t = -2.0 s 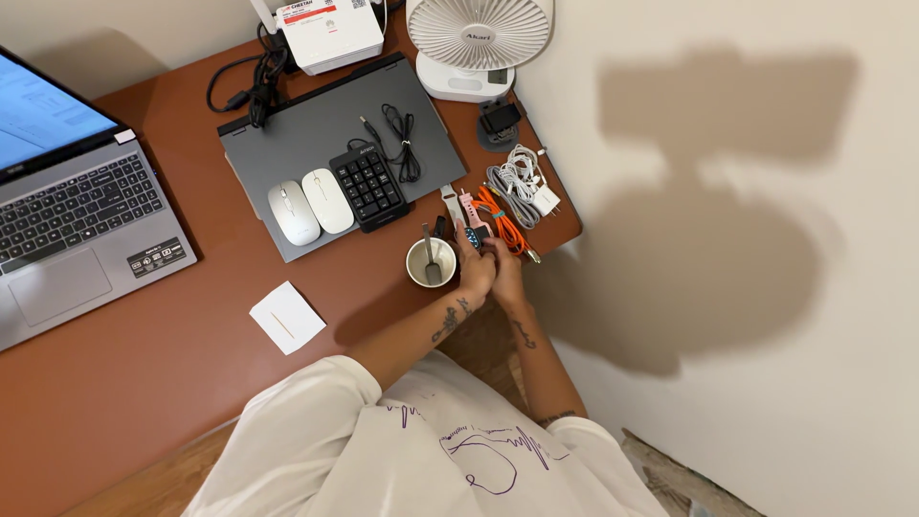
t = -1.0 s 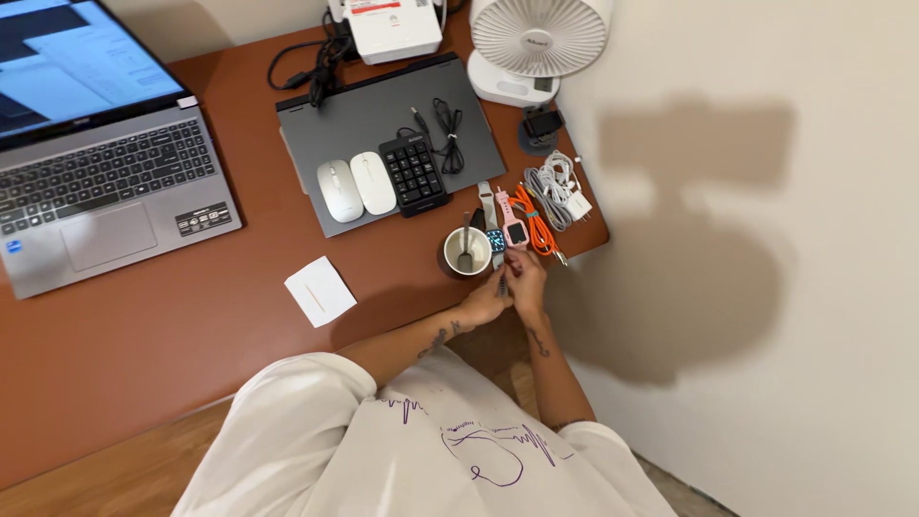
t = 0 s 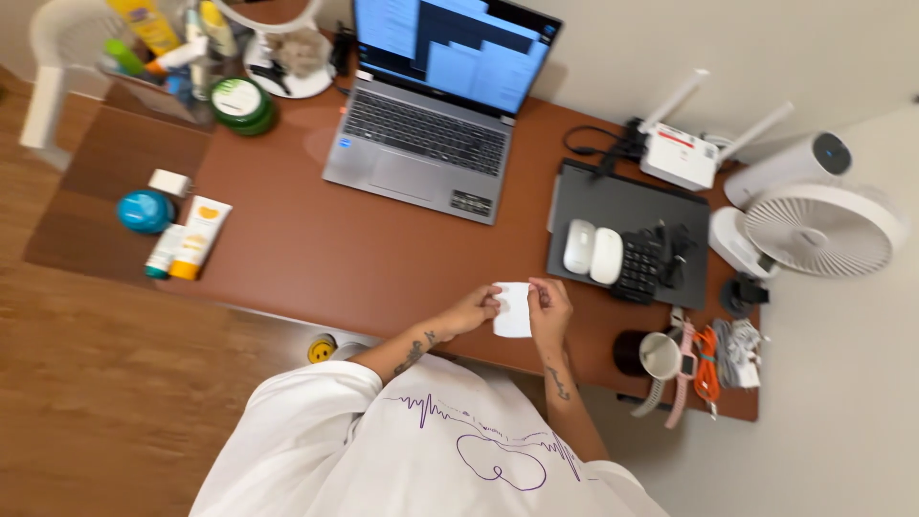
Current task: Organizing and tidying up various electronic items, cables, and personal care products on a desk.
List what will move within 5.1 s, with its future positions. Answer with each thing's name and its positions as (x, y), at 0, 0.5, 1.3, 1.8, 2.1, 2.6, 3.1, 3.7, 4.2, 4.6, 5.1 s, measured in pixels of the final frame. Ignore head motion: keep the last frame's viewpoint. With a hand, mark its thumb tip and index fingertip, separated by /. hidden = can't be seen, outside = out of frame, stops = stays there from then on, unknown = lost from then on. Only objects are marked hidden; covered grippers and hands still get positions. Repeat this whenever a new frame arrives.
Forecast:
white charger plug: (169, 182) (169, 182) (169, 182) (180, 171) (242, 186) (304, 246) (296, 241) stops
left hand: (497, 309)/(501, 291) (377, 268)/(383, 248) (257, 215)/(257, 192) (232, 189)/(232, 180) (279, 208)/(279, 188) (334, 269)/(339, 246) (251, 153)/(236, 133) (253, 104)/(247, 67) (239, 97)/(236, 81) (202, 83)/(200, 66) (197, 88)/(195, 75)
right hand: (534, 285)/(534, 278) (406, 244)/(403, 238) (344, 231)/(342, 226) (360, 243)/(360, 238) (357, 248)/(356, 243) (361, 245)/(359, 241) (347, 237)/(346, 233) (328, 227)/(329, 220) (324, 225)/(325, 219) (331, 210)/(329, 203) (305, 174)/(304, 168)

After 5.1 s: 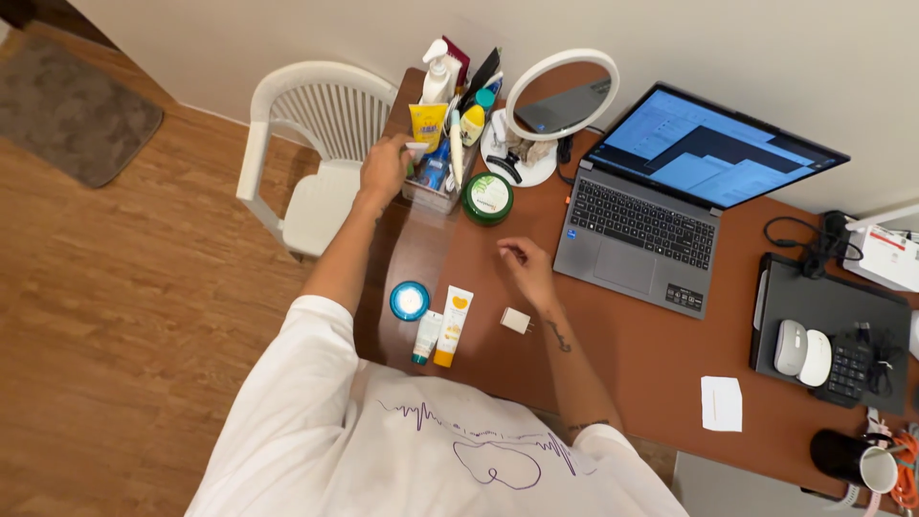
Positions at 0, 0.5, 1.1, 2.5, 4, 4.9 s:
slim white tube with orange cap: (416, 148) (387, 134) (369, 119) (388, 115) (396, 133) (396, 133)
left hand: (410, 154)/(410, 141) (400, 149)/(401, 138) (403, 140)/(400, 136) (392, 133)/(392, 117) (412, 185)/(413, 177) (416, 177)/(413, 151)
right hand: (503, 250)/(500, 242) (451, 192)/(450, 184) (440, 163)/(441, 158) (427, 172)/(431, 155) (464, 148)/(479, 148) (469, 171)/(470, 164)

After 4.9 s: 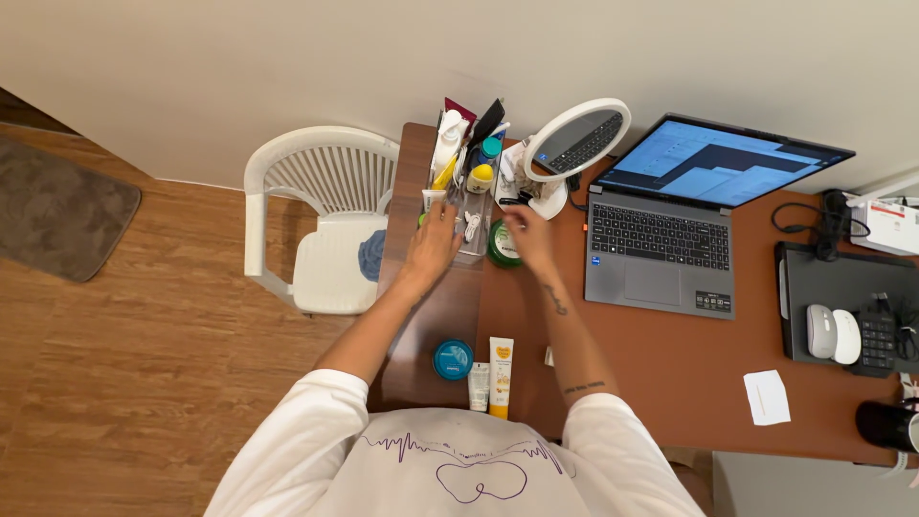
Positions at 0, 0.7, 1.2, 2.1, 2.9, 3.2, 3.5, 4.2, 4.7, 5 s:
coiled white cable: hidden hidden hidden (476, 170) hidden hidden hidden hidden (476, 194) (514, 272)
right hand: (506, 216)/(505, 209) (518, 204)/(519, 190) (470, 174)/(469, 150) (472, 171)/(475, 162) (470, 220)/(467, 209) (471, 219)/(468, 212) (470, 225)/(460, 209) (469, 223)/(460, 214) (474, 220)/(474, 205) (512, 292)/(515, 282)

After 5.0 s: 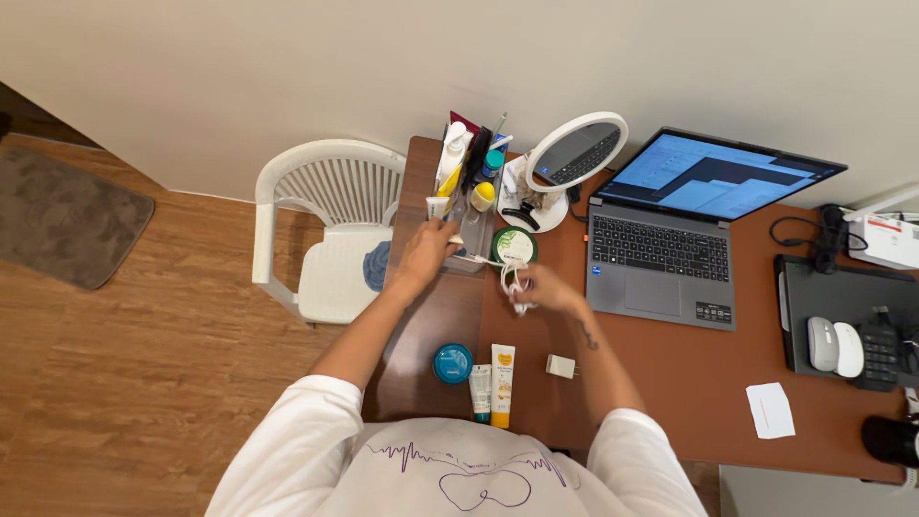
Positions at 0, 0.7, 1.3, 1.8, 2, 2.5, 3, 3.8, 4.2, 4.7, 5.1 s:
coiled white cable: (514, 283) (521, 312) (514, 298) stops
left hand: (457, 247)/(456, 231) (456, 254)/(454, 236) (457, 251)/(454, 237) (442, 246)/(454, 230) (444, 246)/(455, 231) (448, 243)/(452, 230) (444, 243)/(452, 229) (447, 241)/(452, 230) (449, 231)/(454, 220) (454, 239)/(461, 226) (442, 233)/(450, 226)
right hand: (512, 302)/(515, 293) (526, 327)/(524, 322) (481, 164)/(486, 139) (477, 137)/(479, 130) (478, 124)/(482, 118) (485, 129)/(490, 123) (497, 138)/(494, 133) (517, 231)/(521, 219) (466, 332)/(467, 308) (488, 250)/(523, 227) (499, 254)/(515, 240)

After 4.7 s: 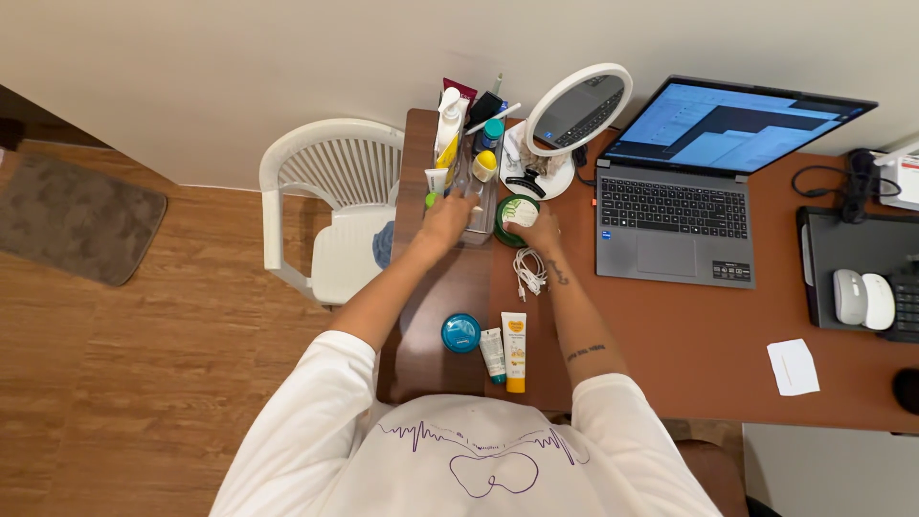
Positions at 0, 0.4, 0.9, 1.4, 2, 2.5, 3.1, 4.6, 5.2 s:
green round jar: (517, 220) (517, 222) (520, 233) (522, 197) (479, 218) (484, 203) stops
blue round jar: (461, 333) (461, 333) (461, 333) (461, 333) (461, 333) (459, 346) (480, 262) (460, 179) (460, 179)
left hand: (470, 213)/(476, 199) (457, 207)/(465, 200) (457, 213)/(466, 207) (451, 215)/(455, 201) (469, 220)/(459, 200) (468, 219)/(459, 212) (460, 215)/(461, 211) (478, 220)/(466, 172) (500, 219)/(485, 173)
right hand: (505, 224)/(541, 199) (517, 228)/(533, 213) (506, 238)/(533, 216) (530, 199)/(550, 179) (468, 185)/(477, 170) (468, 369)/(452, 326) (476, 269)/(488, 241) (476, 172)/(469, 160) (492, 152)/(492, 142)

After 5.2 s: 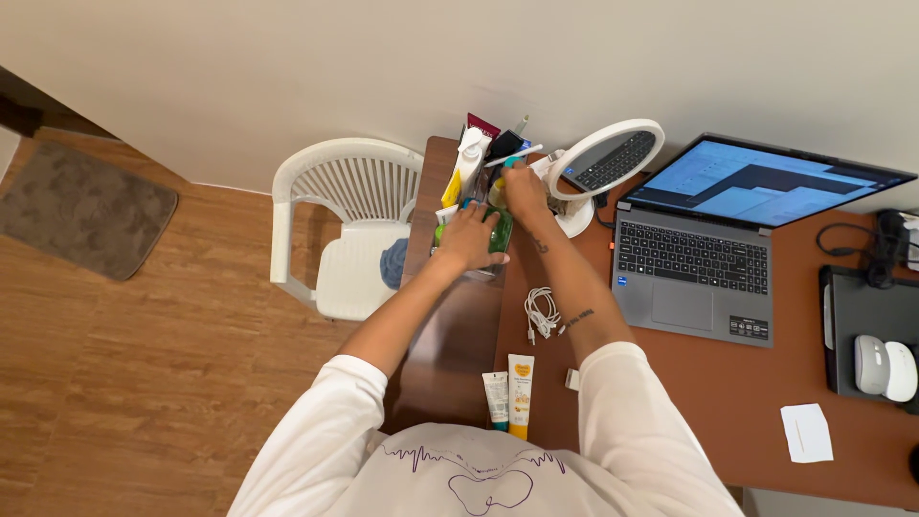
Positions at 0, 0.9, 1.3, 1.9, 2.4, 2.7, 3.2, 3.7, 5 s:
white and yellow tube: (520, 395) (520, 395) (520, 395) (505, 383) (534, 222) (521, 194) (518, 189) (495, 199) hidden
small white tube with teal cap: (497, 399) (497, 399) (497, 399) (484, 396) (503, 239) (497, 200) (491, 203) (485, 206) hidden
left hand: (507, 261)/(494, 212) (498, 256)/(487, 209) (481, 358)/(475, 356) (495, 377)/(491, 365) (501, 223)/(503, 212) (485, 186)/(489, 183) (486, 184)/(491, 178) (472, 200)/(477, 188) (505, 169)/(508, 170)
right hand: (503, 188)/(504, 178) (505, 351)/(516, 342) (518, 380)/(532, 371) (505, 381)/(505, 365) (529, 229)/(540, 213) (518, 196)/(526, 185) (525, 194)/(525, 174) (502, 192)/(498, 185) (551, 213)/(549, 211)

